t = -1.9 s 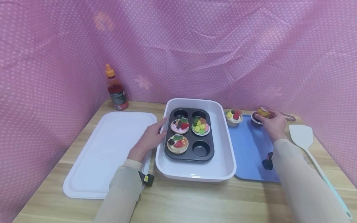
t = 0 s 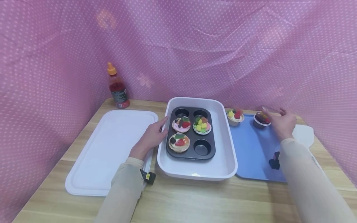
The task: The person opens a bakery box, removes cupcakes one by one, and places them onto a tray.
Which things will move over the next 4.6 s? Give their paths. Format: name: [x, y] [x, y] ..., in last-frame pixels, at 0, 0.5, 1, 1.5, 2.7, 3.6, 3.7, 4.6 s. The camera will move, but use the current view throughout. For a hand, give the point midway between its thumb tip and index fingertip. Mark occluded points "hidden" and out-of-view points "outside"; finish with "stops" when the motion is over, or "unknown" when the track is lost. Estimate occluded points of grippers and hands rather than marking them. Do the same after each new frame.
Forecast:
right hand: [270, 108] [267, 93] [243, 83] [216, 87] [187, 105] [182, 111] [182, 112] [180, 118]

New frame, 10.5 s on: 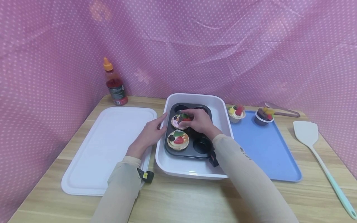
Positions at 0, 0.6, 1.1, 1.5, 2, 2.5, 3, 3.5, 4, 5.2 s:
pink frosted cupcake with strawberry: [180, 121] [180, 121] [180, 121] [181, 120] [180, 120] [180, 120] [180, 119] [181, 119] [182, 118] [186, 113]
right hand: [178, 118] [178, 118] [178, 117] [178, 116] [178, 116] [178, 116] [178, 116] [178, 115] [178, 113] [185, 107]

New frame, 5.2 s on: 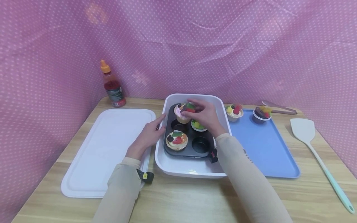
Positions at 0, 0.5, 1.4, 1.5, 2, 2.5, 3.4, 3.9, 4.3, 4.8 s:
pink frosted cupcake with strawberry: [184, 113] [188, 109] [198, 105] [199, 105] [201, 103] [217, 99] [244, 108] [244, 114] [239, 121] [239, 126]
right hand: [183, 107] [187, 103] [200, 98] [200, 97] [204, 95] [221, 92] [246, 102] [246, 109] [239, 116] [237, 120]

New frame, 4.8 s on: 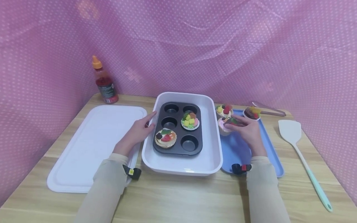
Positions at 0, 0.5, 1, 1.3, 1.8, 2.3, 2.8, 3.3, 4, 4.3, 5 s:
right hand: [227, 120] [225, 124] [227, 123] [227, 124] [230, 121] [232, 110] [227, 105] [218, 104] [207, 103] [207, 100] [194, 103]

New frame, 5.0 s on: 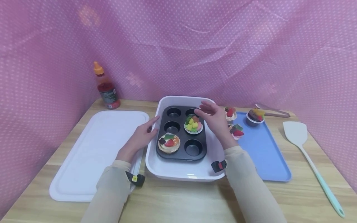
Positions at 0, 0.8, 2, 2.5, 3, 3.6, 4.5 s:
right hand: [197, 106] [194, 114] [190, 123] stops

